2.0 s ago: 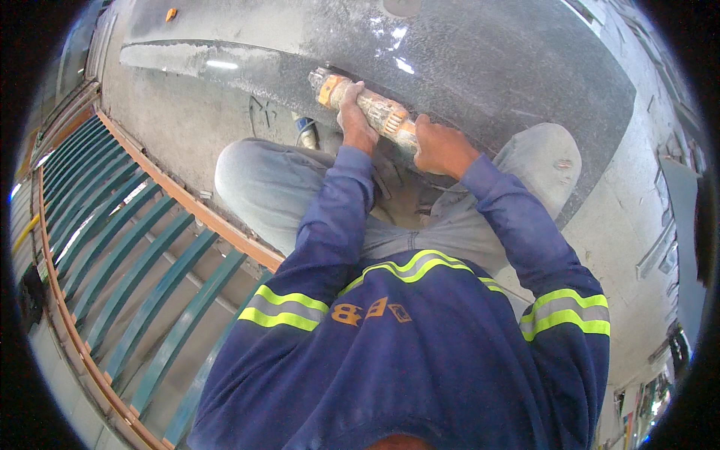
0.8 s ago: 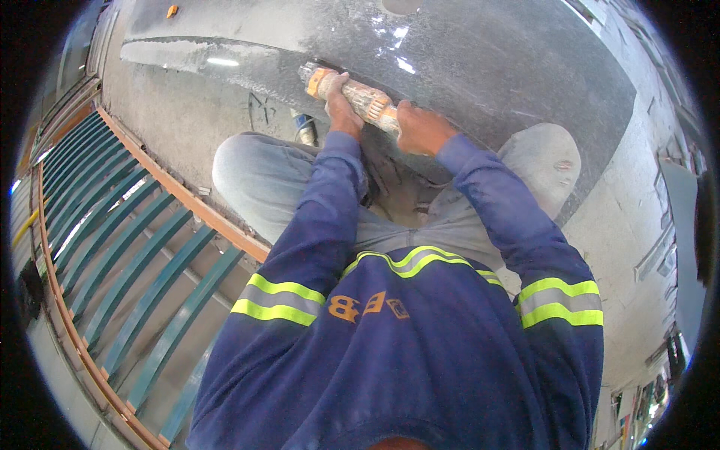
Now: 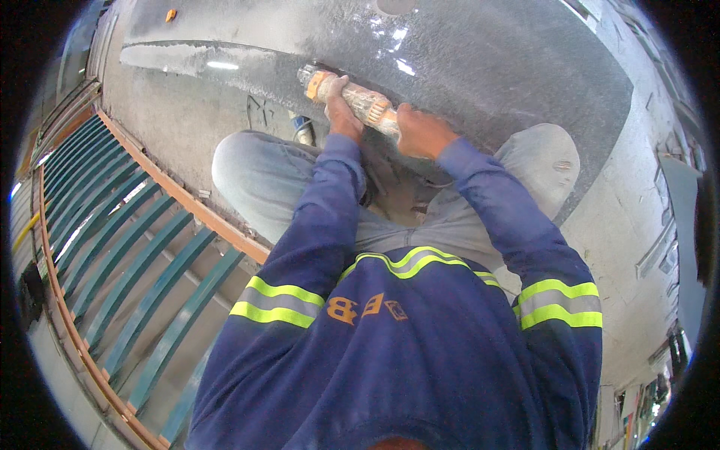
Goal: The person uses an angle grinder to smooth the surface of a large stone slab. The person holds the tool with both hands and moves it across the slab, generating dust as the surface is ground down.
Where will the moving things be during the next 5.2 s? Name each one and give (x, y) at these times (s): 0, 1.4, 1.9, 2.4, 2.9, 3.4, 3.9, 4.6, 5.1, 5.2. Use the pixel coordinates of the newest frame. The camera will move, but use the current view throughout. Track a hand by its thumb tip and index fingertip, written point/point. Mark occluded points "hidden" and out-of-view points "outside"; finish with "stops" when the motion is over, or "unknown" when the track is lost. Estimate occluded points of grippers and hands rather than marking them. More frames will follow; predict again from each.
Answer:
orange angle grinder: (353, 98) (345, 90) (307, 115) (308, 128) (307, 171) (248, 167) (255, 284) (338, 325) (355, 343) (348, 332)
left hand: (345, 78)/(349, 81) (328, 71)/(334, 71) (294, 88)/(309, 88) (287, 90)/(308, 94) (279, 113)/(309, 121) (233, 113)/(264, 112) (156, 194)/(210, 188) (214, 253)/(297, 222) (235, 272)/(279, 266) (266, 277)/(296, 258)
right hand: (409, 137)/(411, 120) (405, 143)/(408, 117) (367, 180)/(377, 151) (376, 211)/(390, 158) (366, 274)/(390, 216) (330, 326)/(354, 267) (565, 388)/(603, 319) (509, 363)/(507, 358) (583, 393)/(599, 367) (583, 405)/(600, 377)

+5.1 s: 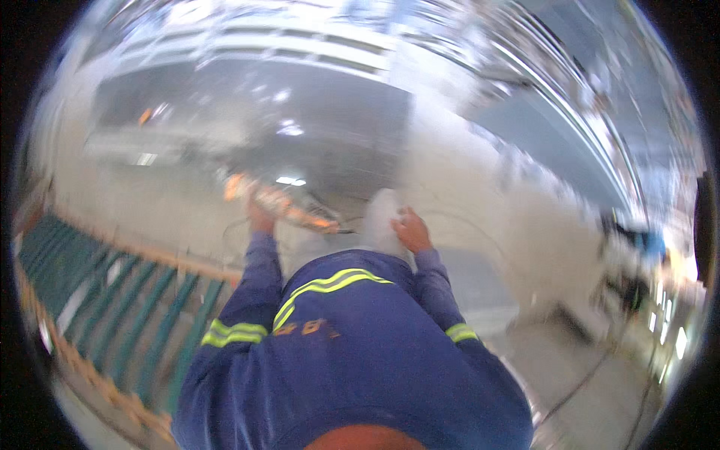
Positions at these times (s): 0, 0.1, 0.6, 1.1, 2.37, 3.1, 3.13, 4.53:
orange angle grinder: (276, 202) (274, 202) (313, 219) (359, 251) (326, 290) (328, 224) (325, 220) (280, 171)
left hand: (253, 188)/(259, 189) (257, 190)/(261, 189) (290, 211)/(293, 210) (335, 247)/(331, 243) (300, 291)/(304, 282) (309, 218)/(310, 217) (308, 214)/(309, 213) (271, 163)/(272, 164)
right hand: (389, 221)/(396, 212) (384, 220)/(391, 211) (422, 222)/(420, 212) (419, 195)/(417, 195) (374, 291)/(367, 291) (454, 234)/(454, 230) (458, 234)/(458, 229) (303, 183)/(301, 172)

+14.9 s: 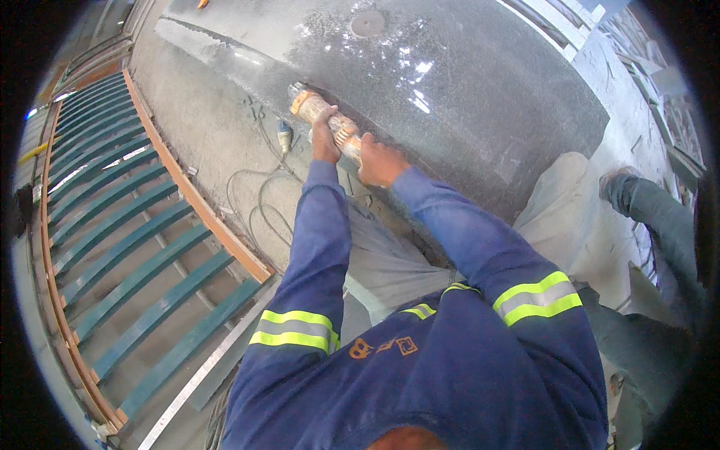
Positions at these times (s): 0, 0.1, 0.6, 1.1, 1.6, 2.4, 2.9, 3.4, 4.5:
right hand: (367, 167)/(371, 145) (362, 165)/(366, 143) (367, 169)/(372, 148) (357, 158)/(362, 138) (370, 167)/(373, 146) (370, 170)/(374, 148) (357, 156)/(362, 136) (369, 168)/(372, 148) (360, 157)/(365, 138)

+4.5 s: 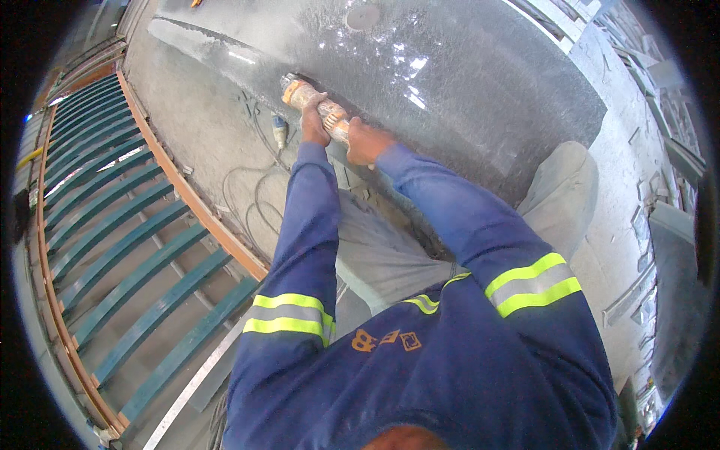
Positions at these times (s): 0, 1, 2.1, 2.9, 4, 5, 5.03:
orange angle grinder: (325, 109) (330, 110) (334, 114) (327, 111) (344, 124) stops
left hand: (323, 94)/(327, 97) (328, 94)/(331, 96) (329, 95)/(332, 97) (324, 93)/(326, 96) (340, 102)/(341, 104) (340, 108)/(344, 112) (340, 108)/(343, 111)
right hand: (357, 149)/(361, 130) (363, 149)/(367, 130) (369, 158)/(374, 136) (363, 154)/(368, 133) (382, 170)/(386, 147) stops

